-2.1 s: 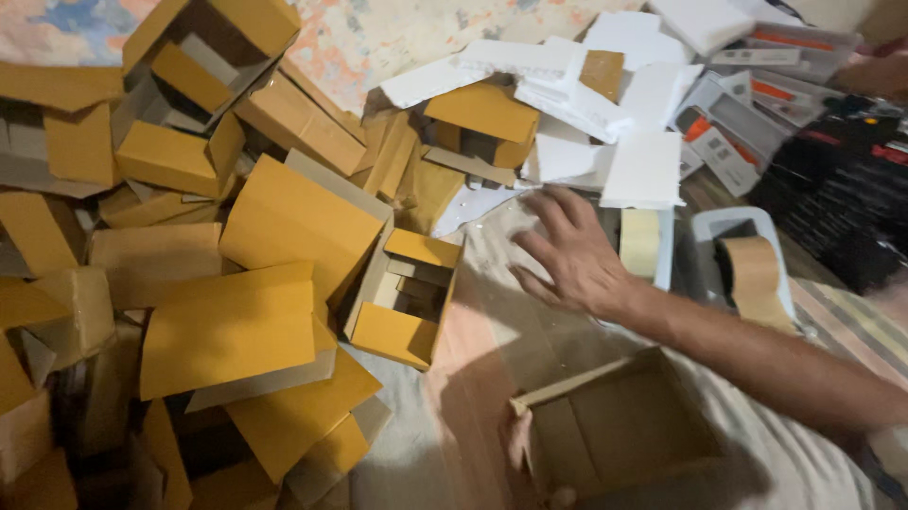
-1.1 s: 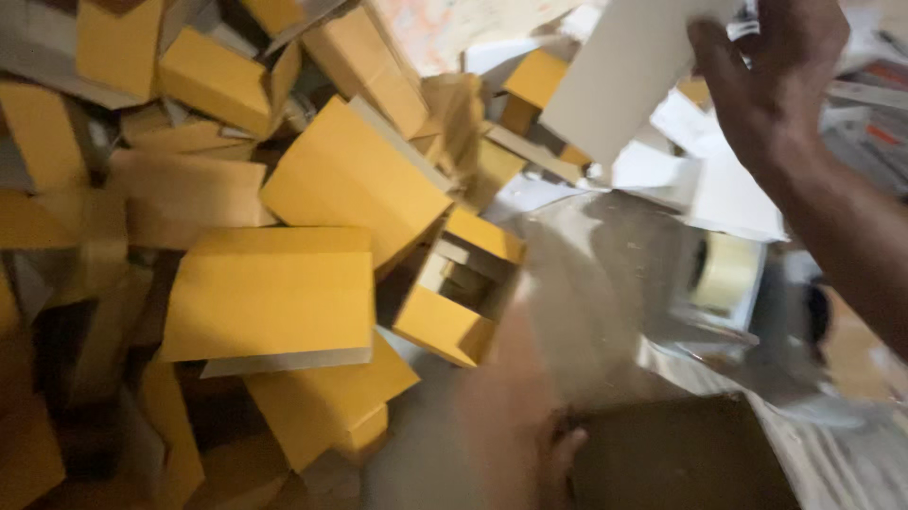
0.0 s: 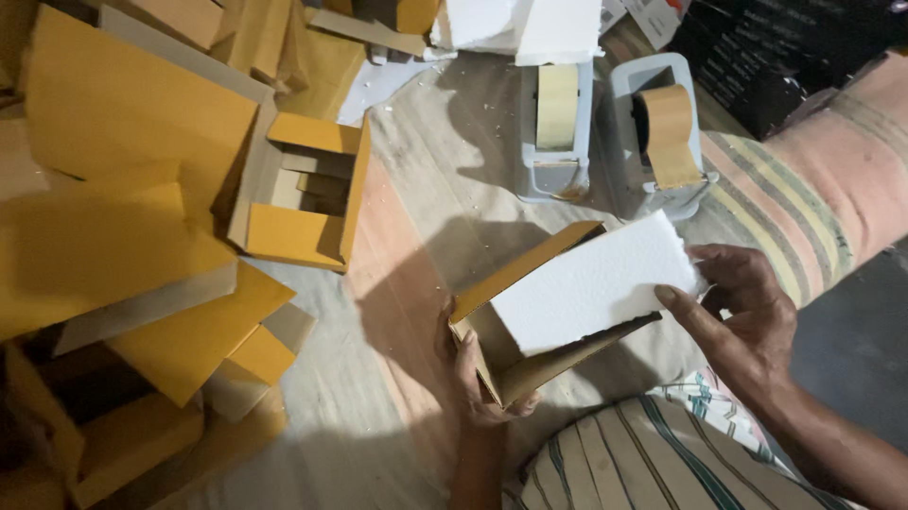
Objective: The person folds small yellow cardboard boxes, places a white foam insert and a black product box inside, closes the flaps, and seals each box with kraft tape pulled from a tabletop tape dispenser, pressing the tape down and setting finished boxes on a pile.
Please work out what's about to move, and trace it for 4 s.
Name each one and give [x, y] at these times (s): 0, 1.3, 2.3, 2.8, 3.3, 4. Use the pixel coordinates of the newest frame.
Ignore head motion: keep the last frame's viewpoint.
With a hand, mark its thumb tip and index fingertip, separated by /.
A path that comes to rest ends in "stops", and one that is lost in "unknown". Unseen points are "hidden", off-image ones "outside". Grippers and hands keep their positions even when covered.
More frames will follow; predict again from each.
small yellow cardboard box: [546, 323] [518, 296] [510, 304] [517, 298] [510, 300] [513, 291]
white foam insert: [596, 286] [548, 264] [500, 306] [511, 296] [509, 282] [507, 299]
left hand: [532, 394]/[465, 328] [592, 301]/[593, 241] [527, 316]/[526, 311] [539, 325]/[573, 290] [532, 308]/[566, 280] [496, 331]/[499, 336]
right hand: [668, 291]/[693, 255] [617, 312]/[607, 271] [630, 326]/[609, 298] [636, 331]/[609, 294] [609, 312]/[604, 284] [554, 290]/[537, 287]

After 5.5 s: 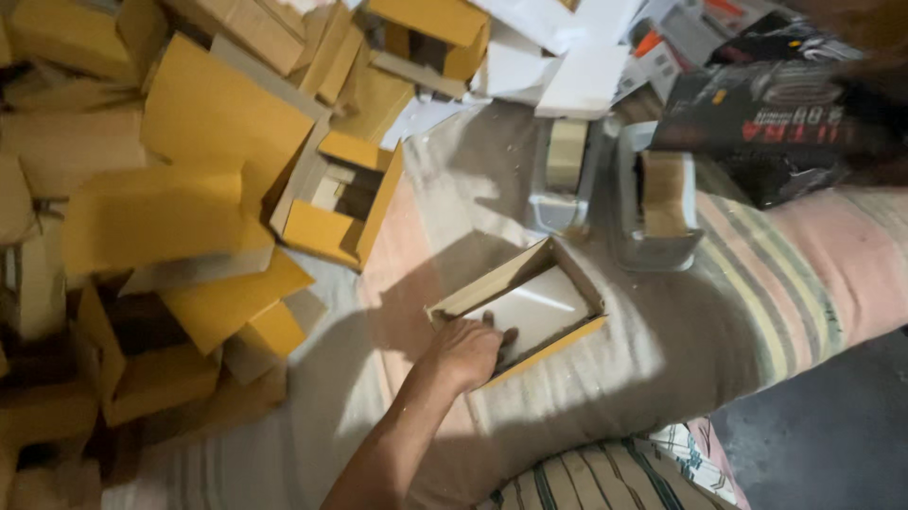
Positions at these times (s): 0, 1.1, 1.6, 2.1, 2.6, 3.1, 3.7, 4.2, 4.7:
small yellow cardboard box: [522, 312] [504, 323] [506, 316] stops
black ULTRA product box: [766, 113] [522, 316] [516, 312] [515, 317] [518, 312] [519, 313] [502, 326] [487, 332] [486, 328]
left hand: [481, 344]/[498, 344] [537, 354]/[504, 257] [510, 365]/[510, 266] [489, 332]/[515, 308] [526, 325]/[530, 324] [501, 323]/[523, 311] [496, 322]/[490, 265] [487, 392]/[429, 356] [492, 383]/[433, 354]
right hand: [759, 201]/[745, 89] [584, 343]/[514, 291] [575, 304]/[572, 263] [578, 308]/[565, 276] [573, 314]/[560, 279] [592, 314]/[565, 281] [559, 346]/[553, 324] [559, 360]/[540, 334] [571, 369]/[532, 330]

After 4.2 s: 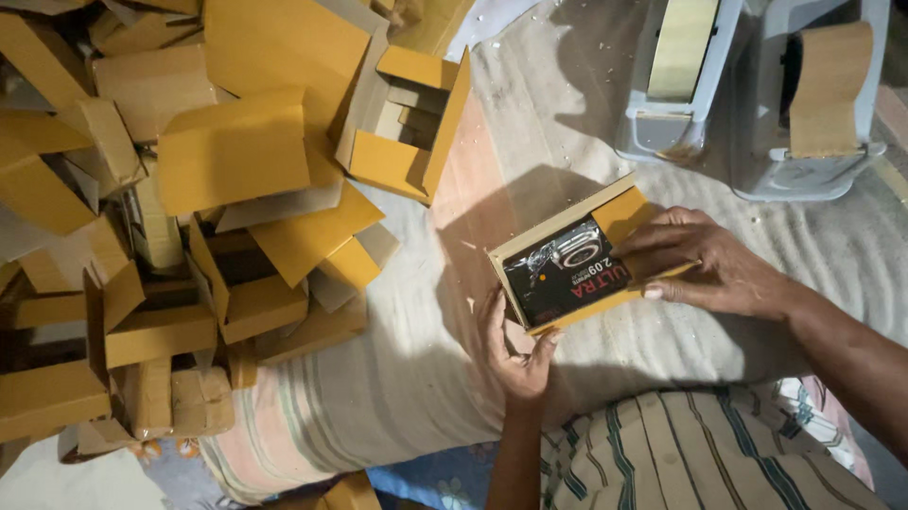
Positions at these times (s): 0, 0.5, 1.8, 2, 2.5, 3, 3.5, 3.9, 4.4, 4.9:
small yellow cardboard box: [585, 259] [586, 252] [571, 251] [571, 252] [576, 252] [598, 245] [595, 288] [626, 314] [671, 344] [760, 294]
black ULTRA product box: [565, 271] [563, 266] [568, 242] [567, 239] hidden hidden hidden hidden hidden hidden
left hand: [563, 333]/[500, 293] [568, 324]/[505, 292] [545, 286]/[471, 260] [547, 282]/[479, 250] [549, 297]/[529, 260] [531, 317]/[512, 283] [544, 277]/[485, 268] [625, 260]/[549, 226] [678, 306]/[666, 268] [769, 239]/[759, 212]
right hand: [648, 303]/[626, 273] [663, 314]/[617, 268] [622, 230]/[638, 158] [614, 232]/[620, 165] [622, 261]/[633, 186] [491, 297]/[481, 237] [594, 266]/[626, 238] [654, 344]/[695, 285] [669, 335]/[700, 274] [826, 248]/[847, 211]

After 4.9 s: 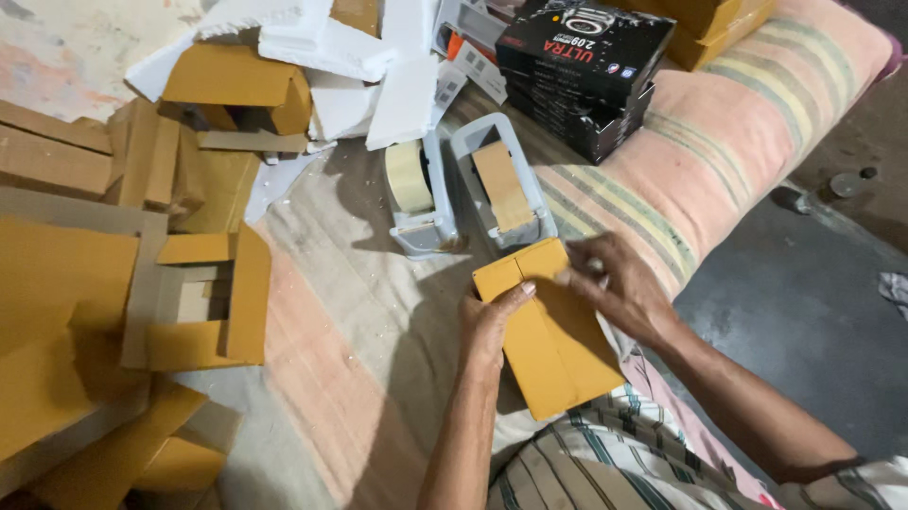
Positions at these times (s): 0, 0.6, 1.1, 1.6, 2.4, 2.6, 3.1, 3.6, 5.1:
small yellow cardboard box: [548, 329] [554, 324] [561, 328] [570, 340] stops
left hand: [531, 287]/[520, 269] [535, 273]/[525, 260] [540, 273]/[533, 261] [548, 288]/[527, 279] [549, 300]/[521, 282] [546, 297]/[520, 278] [528, 284]/[501, 264] [537, 289]/[517, 278] [548, 287]/[519, 265]
right hand: [561, 282]/[566, 250] [517, 212]/[530, 206] [543, 255]/[547, 257] [552, 269]/[575, 247] [555, 289]/[605, 259] [546, 273]/[580, 254] [544, 286]/[555, 241] [550, 292]/[559, 257] [556, 258]/[558, 247]

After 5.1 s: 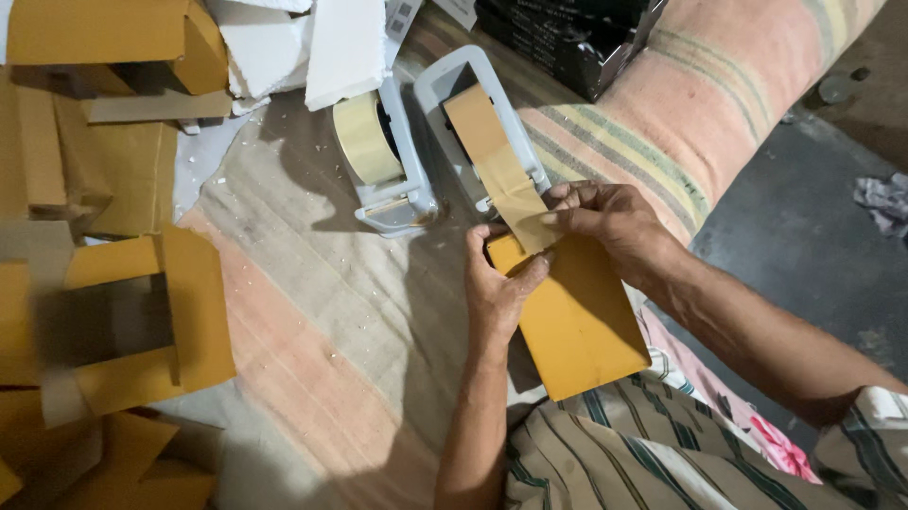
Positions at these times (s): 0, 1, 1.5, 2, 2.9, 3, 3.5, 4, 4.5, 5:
small yellow cardboard box: [570, 312] [578, 316] [580, 314] [577, 294] [576, 303] [575, 304] [566, 306] stops
left hand: [547, 256]/[510, 231] [551, 261]/[508, 238] [553, 257]/[513, 240] [550, 250]/[504, 224] [554, 256]/[511, 230] [554, 257]/[511, 230] [551, 258]/[505, 227] [549, 267]/[507, 233] [544, 253]/[510, 228] [523, 250]/[508, 239]
right hand: [553, 221]/[553, 206] [559, 220]/[561, 207] [556, 222]/[571, 199] [561, 231]/[585, 200] [565, 234]/[588, 202] [565, 233]/[586, 202] [562, 235]/[588, 204] [554, 255]/[607, 187] [542, 258]/[564, 202] [552, 245]/[565, 206]

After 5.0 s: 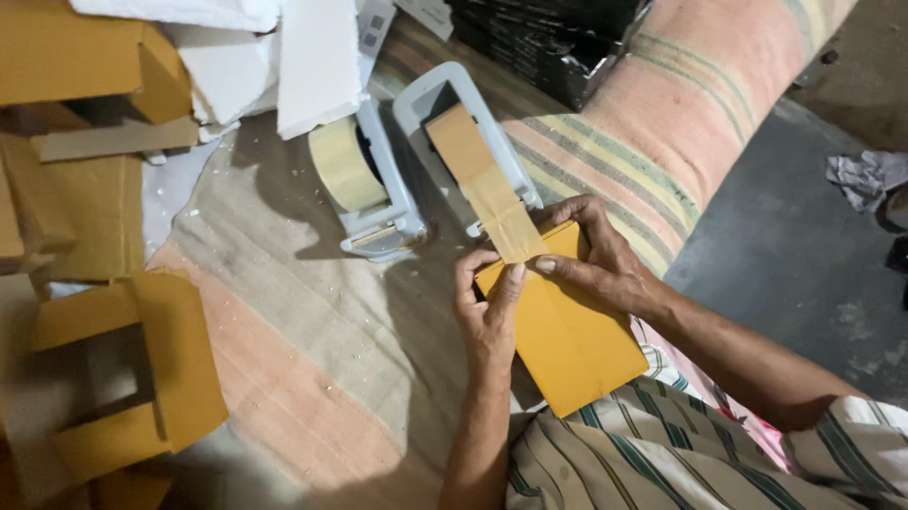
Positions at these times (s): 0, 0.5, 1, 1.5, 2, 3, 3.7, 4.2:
small yellow cardboard box: [563, 320] [562, 323] [566, 323] [533, 280] [537, 287] [530, 297] [570, 322] [575, 335]
brown kraft tape roll: [463, 153] [464, 153] [462, 150] [465, 147] [472, 153] [470, 155] [481, 166] [477, 159]
left hand: [518, 268]/[501, 256] [516, 269]/[500, 265] [507, 267]/[487, 260] [517, 289]/[482, 282] [519, 283]/[471, 272] [502, 263]/[490, 268] [512, 358]/[512, 322] [577, 387]/[537, 365]
right hand: [546, 261]/[557, 220] [543, 266]/[546, 235] [540, 258]/[545, 223] [547, 280]/[566, 236] [550, 265]/[581, 245] [555, 224]/[549, 222] [632, 291]/[618, 242] [620, 333]/[626, 340]

